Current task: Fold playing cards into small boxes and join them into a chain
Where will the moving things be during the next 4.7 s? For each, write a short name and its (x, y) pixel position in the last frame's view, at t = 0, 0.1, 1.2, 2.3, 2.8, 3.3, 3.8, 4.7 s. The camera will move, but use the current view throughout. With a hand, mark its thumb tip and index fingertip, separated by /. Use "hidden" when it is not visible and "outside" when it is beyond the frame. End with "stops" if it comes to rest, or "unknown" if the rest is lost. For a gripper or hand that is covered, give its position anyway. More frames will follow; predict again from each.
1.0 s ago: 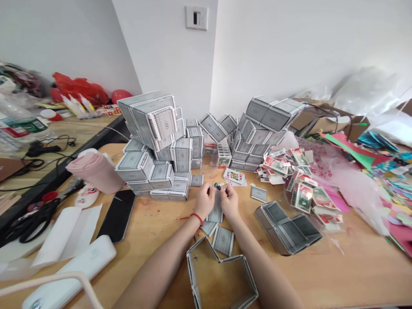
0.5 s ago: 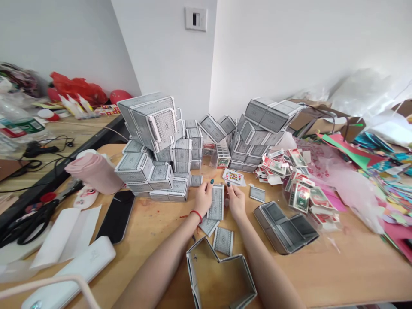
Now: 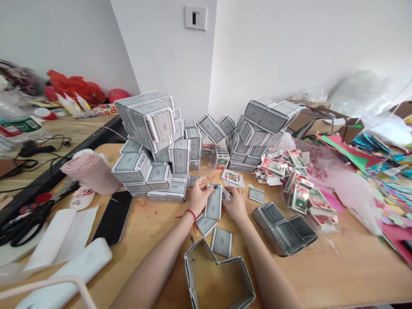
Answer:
ace playing card: (227, 194) (228, 193) (223, 196) (223, 202) (224, 202) (224, 198) (223, 197) (223, 192)
left hand: (214, 188)/(208, 179) (215, 190)/(210, 179) (208, 184)/(210, 178) (213, 190)/(210, 195) (215, 192)/(213, 197) (214, 188)/(211, 193) (213, 190)/(211, 192) (212, 186)/(212, 187)
right hand: (225, 199)/(225, 190) (224, 198)/(225, 191) (225, 197)/(224, 195) (223, 204)/(222, 205) (227, 206)/(225, 197) (223, 199)/(226, 197) (222, 195)/(225, 195) (225, 191)/(228, 191)

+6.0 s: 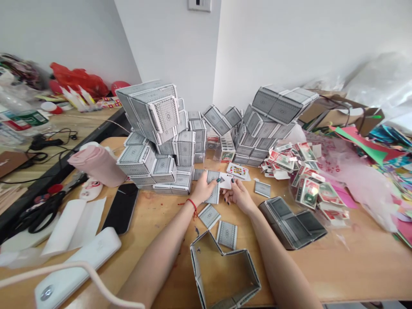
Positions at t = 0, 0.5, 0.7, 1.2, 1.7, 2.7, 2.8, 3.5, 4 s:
chain of folded grey playing cards: (213, 187) (209, 180) (209, 179) (211, 182) (214, 186) (212, 189) (212, 190) (215, 191) (216, 189)
ace playing card: (225, 181) (218, 170) (215, 166) (220, 171) (226, 178) (225, 181) (225, 181) hidden hidden
folded grey card square: (209, 216) (210, 214) (215, 208) (236, 178) (238, 178) (236, 182) (235, 182) (230, 184) (230, 184)
left hand: (217, 179)/(215, 174) (208, 173)/(206, 174) (207, 173)/(204, 171) (211, 175)/(208, 170) (216, 179)/(214, 173) (216, 181)/(216, 173) (216, 181)/(217, 172) (218, 184)/(219, 176) (222, 190)/(218, 176)
right hand: (232, 182)/(230, 186) (210, 230)/(205, 209) (211, 218)/(211, 204) (239, 179)/(241, 177) (238, 179)/(240, 177) (236, 181)/(236, 174) (235, 182)/(233, 175) (230, 183)/(230, 178) (228, 188)/(230, 181)

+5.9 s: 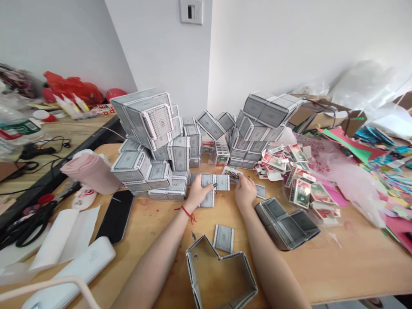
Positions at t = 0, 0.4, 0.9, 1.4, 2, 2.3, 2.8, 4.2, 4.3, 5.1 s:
face playing card: (232, 173) (233, 175) (233, 179) (231, 182) (232, 184) stops
right hand: (241, 181)/(237, 175) (239, 182)/(243, 184) (233, 187)/(237, 172) (236, 195)/(230, 175) (238, 197)/(229, 178) (238, 198)/(229, 179) (238, 191)/(243, 171) (230, 186)/(232, 199) (230, 186)/(232, 201) (235, 181)/(233, 187)

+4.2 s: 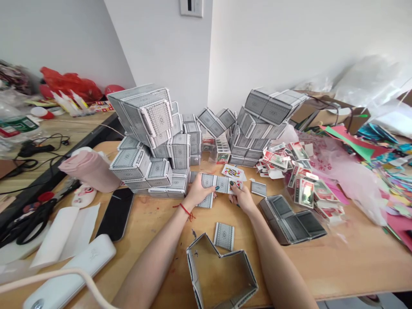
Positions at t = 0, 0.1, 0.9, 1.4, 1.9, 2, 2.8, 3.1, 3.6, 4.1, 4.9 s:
chain of folded grey playing cards: (211, 187) (211, 187) (212, 187) (212, 187) (212, 187) (212, 187) (214, 185) (224, 193) (223, 208) (226, 210) (221, 179)
face playing card: (236, 187) (235, 187) (234, 184) (234, 185) (232, 186) (232, 186) (233, 176) (235, 173) (220, 183) hidden hidden
left hand: (217, 188)/(210, 176) (218, 188)/(211, 177) (218, 187)/(209, 177) (218, 188)/(211, 177) (218, 188)/(211, 177) (219, 189)/(211, 177) (215, 181)/(212, 176) (214, 187)/(218, 183) (216, 188)/(217, 184) (215, 188)/(214, 187) (204, 177)/(202, 175)
right hand: (231, 184)/(233, 197) (230, 184)/(233, 199) (235, 179)/(234, 185) (233, 180)/(232, 185) (231, 181)/(232, 187) (231, 182)/(231, 187) (228, 183)/(230, 182) (234, 180)/(233, 179) (223, 189)/(226, 186) (223, 189)/(226, 188) (233, 180)/(226, 178)

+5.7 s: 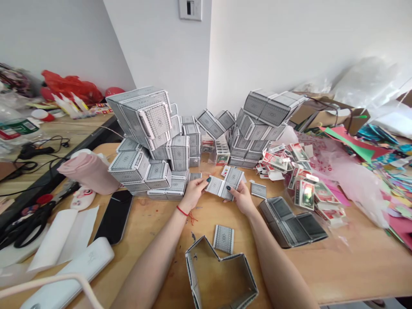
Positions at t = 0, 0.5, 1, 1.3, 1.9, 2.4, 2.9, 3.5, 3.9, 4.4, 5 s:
chain of folded grey playing cards: (225, 185) (224, 187) (223, 179) (213, 188) (214, 188) (213, 187) (207, 181) (206, 180) (207, 180) (210, 179) (211, 182)
face playing card: hidden hidden hidden (232, 174) (232, 174) (237, 173) (235, 177) (235, 179) (234, 182) (236, 183) (236, 187)
left hand: (210, 182)/(211, 184) (209, 182)/(206, 192) (211, 181)/(212, 183) (207, 178)/(209, 176) (208, 179)/(204, 174) (205, 178)/(201, 173) (202, 179)/(194, 170) (199, 177)/(192, 170) (200, 177)/(192, 170) (210, 182)/(196, 166) (214, 187)/(205, 172)
right hand: (228, 188)/(231, 181) (226, 191)/(228, 183) (227, 188)/(227, 179) (236, 186)/(233, 178) (236, 181)/(243, 172) (237, 182)/(247, 172) (236, 188)/(243, 176) (238, 189)/(243, 176) (237, 192)/(239, 178) (236, 188)/(237, 176) (240, 191)/(237, 182)

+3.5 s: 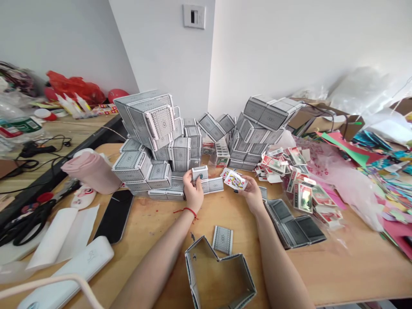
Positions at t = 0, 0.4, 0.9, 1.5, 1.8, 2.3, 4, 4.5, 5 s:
chain of folded grey playing cards: (207, 181) (207, 181) (210, 180) (211, 183) (213, 185) (214, 187) (212, 192) stops
face playing card: (235, 181) (233, 184) (235, 184) (236, 189) (235, 192) (234, 193) (235, 188) stops
left hand: (200, 178)/(193, 171) (200, 178)/(193, 171) (210, 183)/(196, 168) (214, 188)/(205, 174) (216, 190)/(208, 179) (217, 192)/(209, 179) (213, 190)/(211, 180) stops
right hand: (237, 191)/(242, 178) (236, 194)/(238, 179) (235, 189)/(237, 178) (239, 192)/(236, 184) (236, 193)/(234, 185) (230, 193)/(232, 191) (232, 186)/(233, 185) unknown

